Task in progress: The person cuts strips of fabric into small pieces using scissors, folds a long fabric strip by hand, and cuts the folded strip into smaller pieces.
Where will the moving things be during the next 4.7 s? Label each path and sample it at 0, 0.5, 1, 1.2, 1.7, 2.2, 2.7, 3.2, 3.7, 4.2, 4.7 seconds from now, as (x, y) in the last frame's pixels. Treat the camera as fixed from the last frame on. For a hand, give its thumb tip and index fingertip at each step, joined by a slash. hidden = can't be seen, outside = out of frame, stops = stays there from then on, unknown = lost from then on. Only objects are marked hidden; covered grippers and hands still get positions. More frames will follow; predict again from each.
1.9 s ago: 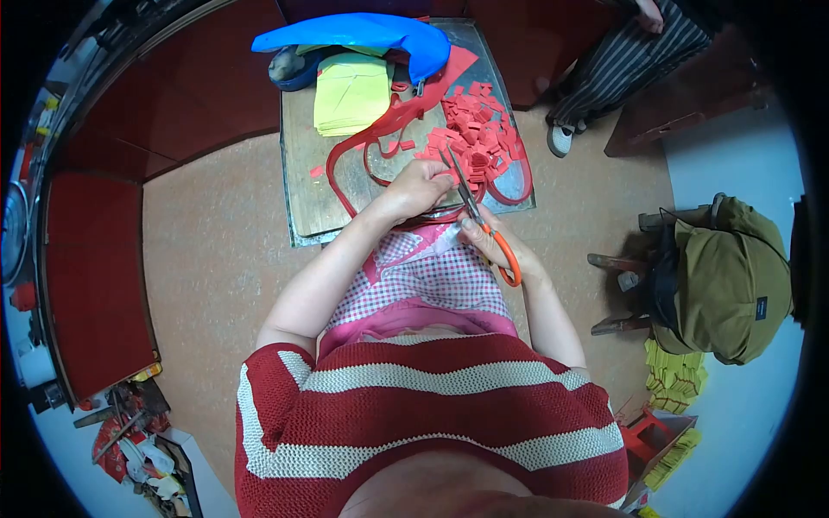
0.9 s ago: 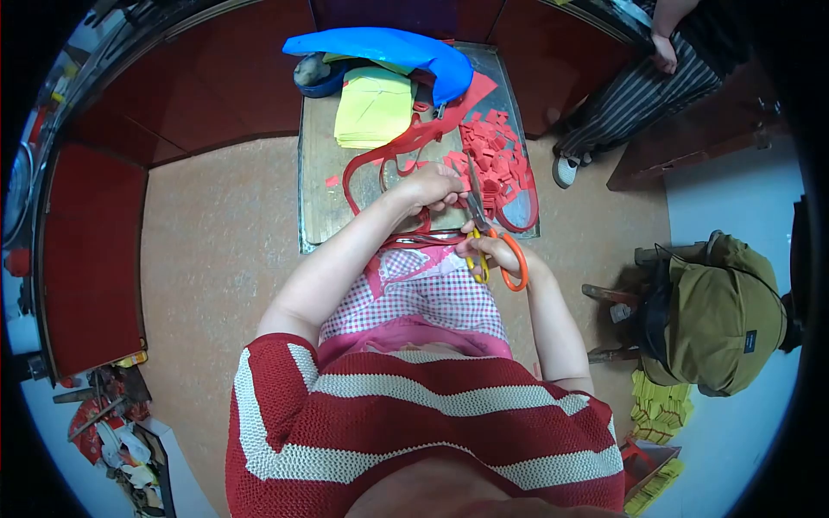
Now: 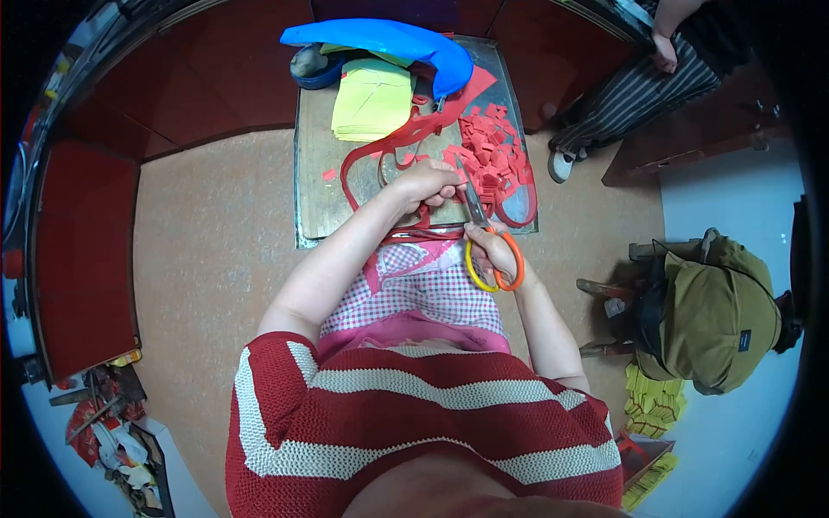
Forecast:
scissors with orange and yellow handles: (481, 221) (499, 195) (530, 202) (520, 212) (478, 214) (497, 213) (480, 258) (477, 237) (493, 218) (507, 210) (483, 242)
short red fabric strip: (460, 180) (469, 206) (460, 223) (443, 226) (450, 230) (461, 228) (454, 209) (456, 193) (462, 197) (467, 208) (455, 195)
left hand: (461, 180)/(463, 187) (466, 198)/(457, 202) (438, 228)/(466, 225) (413, 232)/(434, 227) (456, 239)/(459, 249) (457, 233)/(460, 247) (459, 211)/(462, 223) (461, 198)/(461, 210) (461, 196)/(460, 204) (462, 217)/(460, 229) (460, 201)/(461, 211)
right hand: (469, 229)/(469, 239) (483, 212)/(490, 157) (494, 212)/(503, 180) (484, 221)/(492, 190) (461, 234)/(459, 202) (475, 229)/(480, 210) (464, 275)/(469, 252) (465, 245)/(466, 244) (477, 222)/(474, 224) (484, 218)/(486, 209) (469, 256)/(468, 235)

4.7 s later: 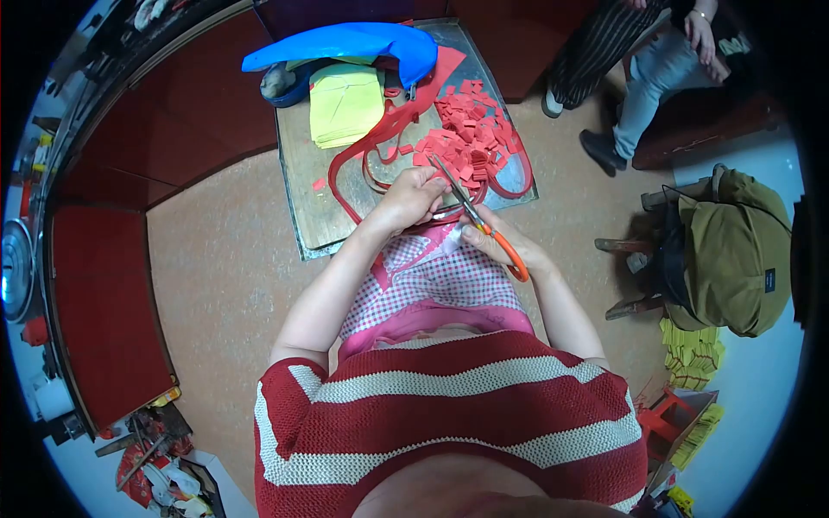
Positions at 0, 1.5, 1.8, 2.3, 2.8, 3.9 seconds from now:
scissors with orange and yellow handles: (477, 219) (486, 174) (486, 193) (471, 222) (473, 204) (483, 176)
short red fabric strip: (439, 177) (457, 190) (443, 180) (431, 176) (441, 166) (447, 191)
left hand: (445, 182)/(449, 192) (460, 195)/(455, 200) (443, 186)/(441, 193) (445, 187)/(442, 198) (447, 173)/(448, 179) (440, 195)/(439, 205)
right hand: (463, 236)/(462, 215) (465, 196)/(467, 176) (466, 200)/(470, 199) (453, 241)/(466, 213) (463, 214)/(460, 214) (461, 190)/(463, 179)

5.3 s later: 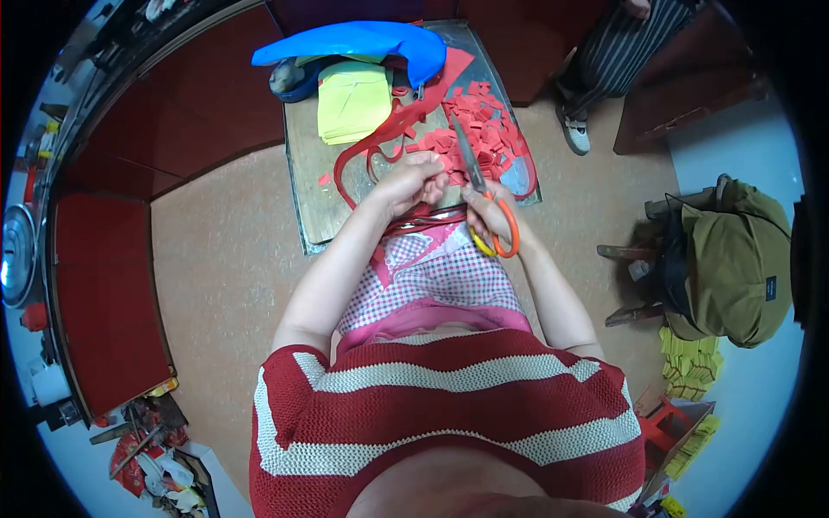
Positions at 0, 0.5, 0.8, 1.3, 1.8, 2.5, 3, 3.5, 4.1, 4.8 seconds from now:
scissors with orange and yellow handles: (481, 185) (493, 176) (478, 222) (474, 209) (490, 203) (501, 277) (434, 298) stops
short red fabric strip: (442, 166) (456, 179) (440, 167) (443, 164) hidden hidden hidden hidden hidden hidden
long red fabric strip: (433, 218) (433, 218) (433, 218) (433, 218) (433, 218) (433, 218) (380, 252) (349, 252) (333, 242) (336, 233)
left hand: (441, 162)/(441, 169) (447, 177)/(449, 183) (438, 168)/(443, 175) (446, 167)/(447, 173) (443, 136)/(448, 139) (393, 183)/(414, 172) (362, 251)/(362, 218) (363, 242)/(368, 220) (327, 211)/(334, 197) (364, 224)/(354, 202)
right hand: (465, 197)/(462, 202) (470, 188)/(473, 178) (464, 235)/(466, 220) (459, 210)/(456, 216) (475, 206)/(473, 216) (480, 280)/(478, 259) (448, 264)/(442, 248) (412, 237)/(393, 215) (401, 214)/(403, 203) (400, 203)/(401, 190)

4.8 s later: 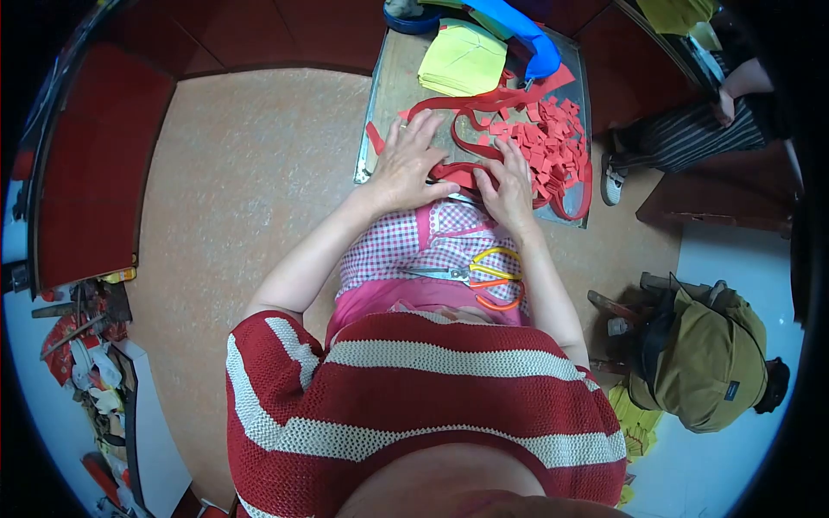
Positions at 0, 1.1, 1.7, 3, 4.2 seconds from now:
long red fabric strip: (457, 171) (468, 173) (479, 179) (488, 193) (470, 161)
left hand: (447, 176)/(445, 151) (441, 158)/(451, 150) (467, 141)/(469, 134) (455, 210)/(462, 184) (409, 161)/(418, 142)
right hand: (480, 173)/(484, 162) (491, 193)/(501, 171) (502, 199)/(505, 180) (504, 209)/(504, 193) (500, 184)/(501, 170)

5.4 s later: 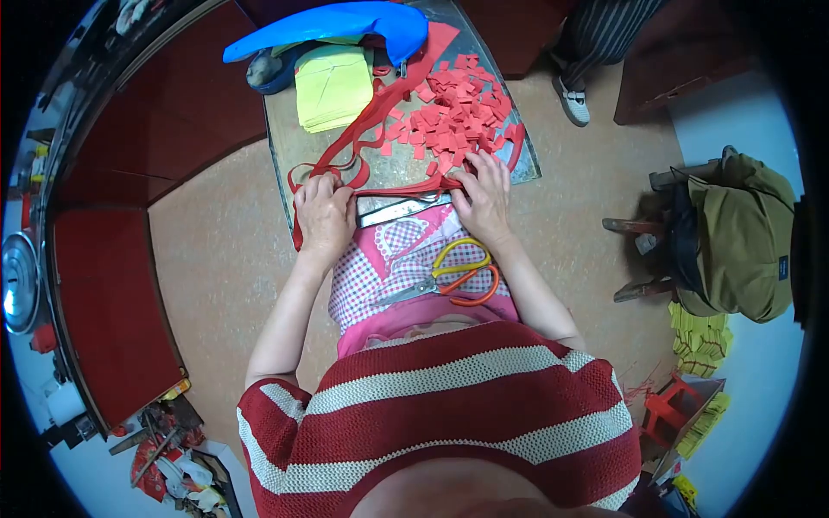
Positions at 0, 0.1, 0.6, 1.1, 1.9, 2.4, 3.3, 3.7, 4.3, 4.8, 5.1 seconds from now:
long red fabric strip: (403, 190) (400, 190) (358, 191) (419, 176) (392, 171) (450, 167) (450, 169) (455, 170) stops
left hand: (352, 200)/(350, 193) (341, 197)/(338, 191) (427, 199)/(420, 163) (398, 187)/(396, 181) (349, 182)/(353, 173) (432, 178)/(429, 171) (440, 175)/(438, 166) (447, 175)/(444, 165) stops
right hand: (459, 193)/(458, 174) (460, 191)/(458, 175) (452, 185)/(444, 169) (451, 176)/(450, 162) (452, 161)/(450, 149) (472, 176)/(481, 146) (459, 182)/(472, 149) (466, 189)/(476, 162) unknown

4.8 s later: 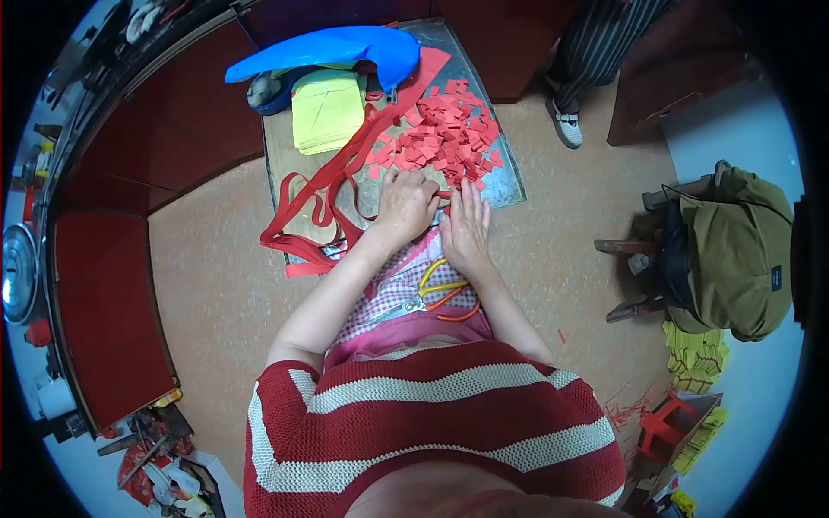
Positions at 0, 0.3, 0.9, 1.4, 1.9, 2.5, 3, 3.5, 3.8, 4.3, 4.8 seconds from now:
scissors with orange and yellow handles: (417, 303) (417, 303) (417, 303) (417, 303) (417, 303) (417, 303) (417, 303) (417, 303) (419, 304) (500, 258) (477, 184)
long red fabric strip: (443, 194) (442, 194) (449, 196) (353, 237) (362, 247) (346, 265) (345, 265) (347, 268) (311, 282) (313, 272) (321, 266)
left hand: (436, 199)/(433, 191) (437, 200)/(434, 191) (440, 207)/(441, 202) (450, 215)/(445, 208) (449, 231)/(448, 218) (444, 252)/(441, 245) (437, 254)/(429, 254) (433, 248)/(428, 247) (403, 219)/(404, 225) (399, 195)/(409, 205) (442, 207)/(440, 221)
right hand: (444, 217)/(457, 188) (443, 218)/(456, 189) (453, 206)/(457, 185) (460, 214)/(460, 205) (466, 225)/(467, 216) (463, 242)/(463, 236) (453, 246)/(456, 238) (454, 240)/(453, 232) (432, 308)/(412, 292) (489, 280)/(483, 261) (447, 202)/(453, 174)

